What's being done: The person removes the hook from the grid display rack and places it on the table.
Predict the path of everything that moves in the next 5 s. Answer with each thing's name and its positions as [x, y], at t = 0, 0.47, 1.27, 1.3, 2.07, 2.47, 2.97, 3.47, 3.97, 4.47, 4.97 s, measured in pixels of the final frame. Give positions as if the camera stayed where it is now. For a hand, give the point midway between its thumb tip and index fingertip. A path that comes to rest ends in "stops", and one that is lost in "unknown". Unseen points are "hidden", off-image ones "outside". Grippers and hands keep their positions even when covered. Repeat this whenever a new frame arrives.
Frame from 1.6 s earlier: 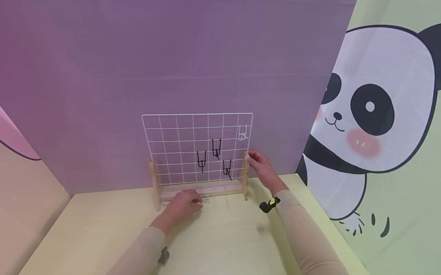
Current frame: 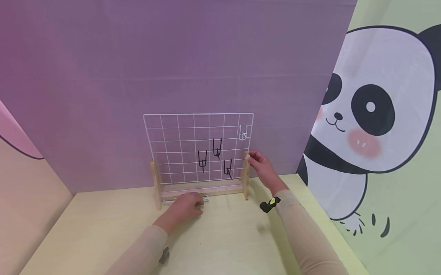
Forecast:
left hand: [198, 207] [197, 198] [195, 179] [195, 178] [199, 171] [200, 171] [197, 167] [196, 162] [194, 162] [193, 165] [194, 168]

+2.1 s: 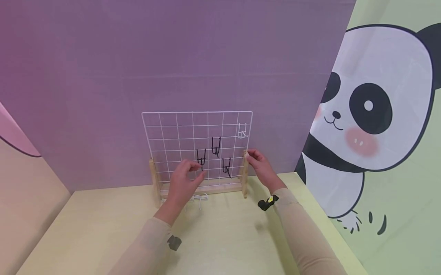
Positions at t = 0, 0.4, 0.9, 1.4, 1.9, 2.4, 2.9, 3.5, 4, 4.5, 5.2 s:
black wire hook: [201, 160] [201, 159] [200, 158] [200, 153] [199, 155] [200, 159] [204, 162] [205, 173] [212, 181] [217, 188] [219, 193]
left hand: [198, 170] [199, 169] [196, 165] [194, 160] [193, 161] [192, 164] [193, 166] [195, 171] [204, 178] [210, 187] [213, 193]

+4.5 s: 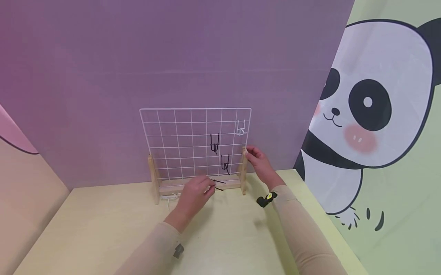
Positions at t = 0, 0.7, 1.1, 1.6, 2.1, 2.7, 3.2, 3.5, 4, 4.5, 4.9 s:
black wire hook: [216, 185] [218, 190] [218, 192] [219, 194] [219, 192] [218, 192] [216, 191] stops
left hand: [209, 184] [212, 190] [212, 191] [211, 192] [212, 195] [214, 200] [212, 201] [211, 203] [211, 206] [210, 206] [210, 200]

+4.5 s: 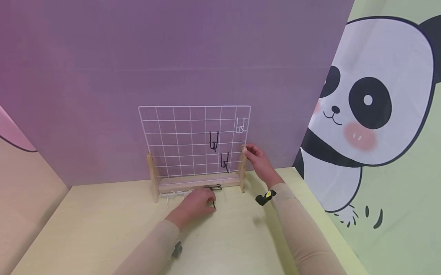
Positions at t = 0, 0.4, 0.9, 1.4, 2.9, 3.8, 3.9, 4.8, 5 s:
black wire hook: [214, 144] [214, 144] [214, 144] [214, 144] [213, 141] [213, 138] [213, 139] [209, 152] [209, 153]
left hand: [209, 204] [210, 198] [209, 176] [209, 157] [210, 145] [208, 138] [208, 138] [203, 151] [202, 154]

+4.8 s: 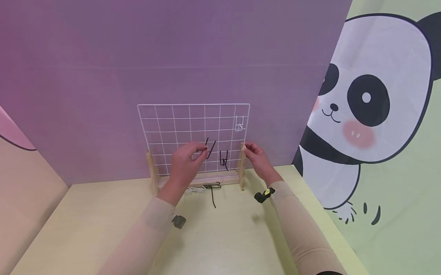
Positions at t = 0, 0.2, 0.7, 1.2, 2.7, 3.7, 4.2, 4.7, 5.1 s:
black wire hook: [209, 150] [208, 151] [206, 157] [209, 165] [229, 179] [233, 180] [233, 184] stops
left hand: [203, 149] [202, 152] [199, 159] [201, 166] [222, 181] [226, 183] [226, 184] [226, 185] [228, 187]

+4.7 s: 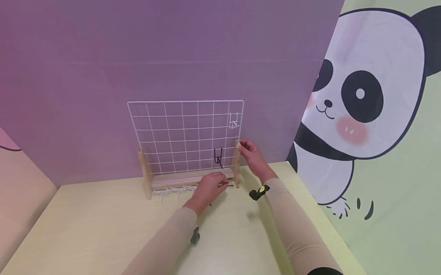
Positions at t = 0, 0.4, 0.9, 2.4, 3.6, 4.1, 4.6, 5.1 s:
left hand: [221, 183] [223, 185] [225, 189] [225, 191] [212, 170] [217, 166] [219, 167] [216, 162]

